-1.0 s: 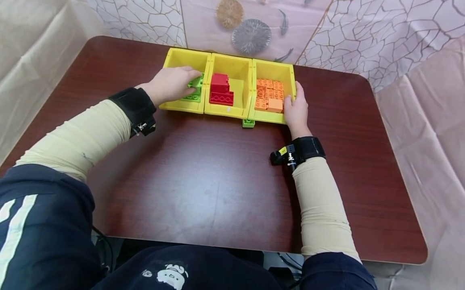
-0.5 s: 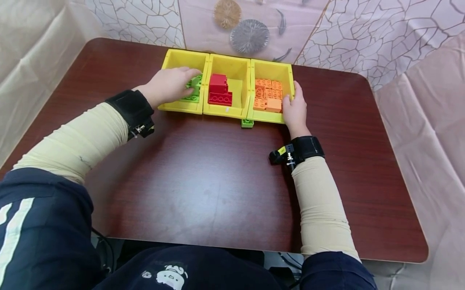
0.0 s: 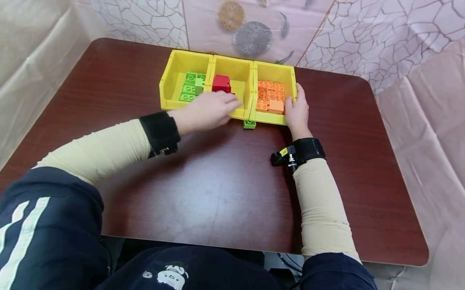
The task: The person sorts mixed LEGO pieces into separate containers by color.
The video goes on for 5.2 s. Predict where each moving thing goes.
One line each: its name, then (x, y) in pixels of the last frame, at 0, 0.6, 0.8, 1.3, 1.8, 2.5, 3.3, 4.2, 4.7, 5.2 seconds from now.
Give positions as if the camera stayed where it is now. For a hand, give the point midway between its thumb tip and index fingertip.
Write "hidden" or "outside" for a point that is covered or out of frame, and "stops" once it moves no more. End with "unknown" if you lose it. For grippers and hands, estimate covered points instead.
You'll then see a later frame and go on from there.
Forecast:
small green LEGO brick: (249, 125) (251, 124) (242, 125) (211, 131) (204, 112) (189, 82) hidden hidden hidden hidden
small orange LEGO brick: hidden hidden hidden hidden hidden hidden hidden (276, 196) (276, 196) (278, 206)
left hand: (241, 111) (250, 135) (243, 137) (215, 136) (207, 116) (194, 83) (200, 83) unknown
right hand: (298, 90) (298, 90) (299, 90) (298, 90) (298, 90) (298, 90) (299, 90) (289, 54) (289, 61) (300, 89)

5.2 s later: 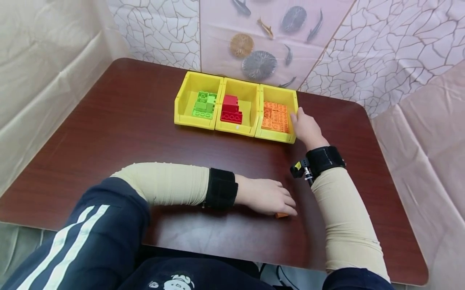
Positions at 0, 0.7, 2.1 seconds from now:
small orange LEGO brick: (281, 214) (284, 175) (278, 115)
left hand: (291, 211) (287, 172) (257, 94)
right hand: (302, 109) (302, 112) (295, 96)

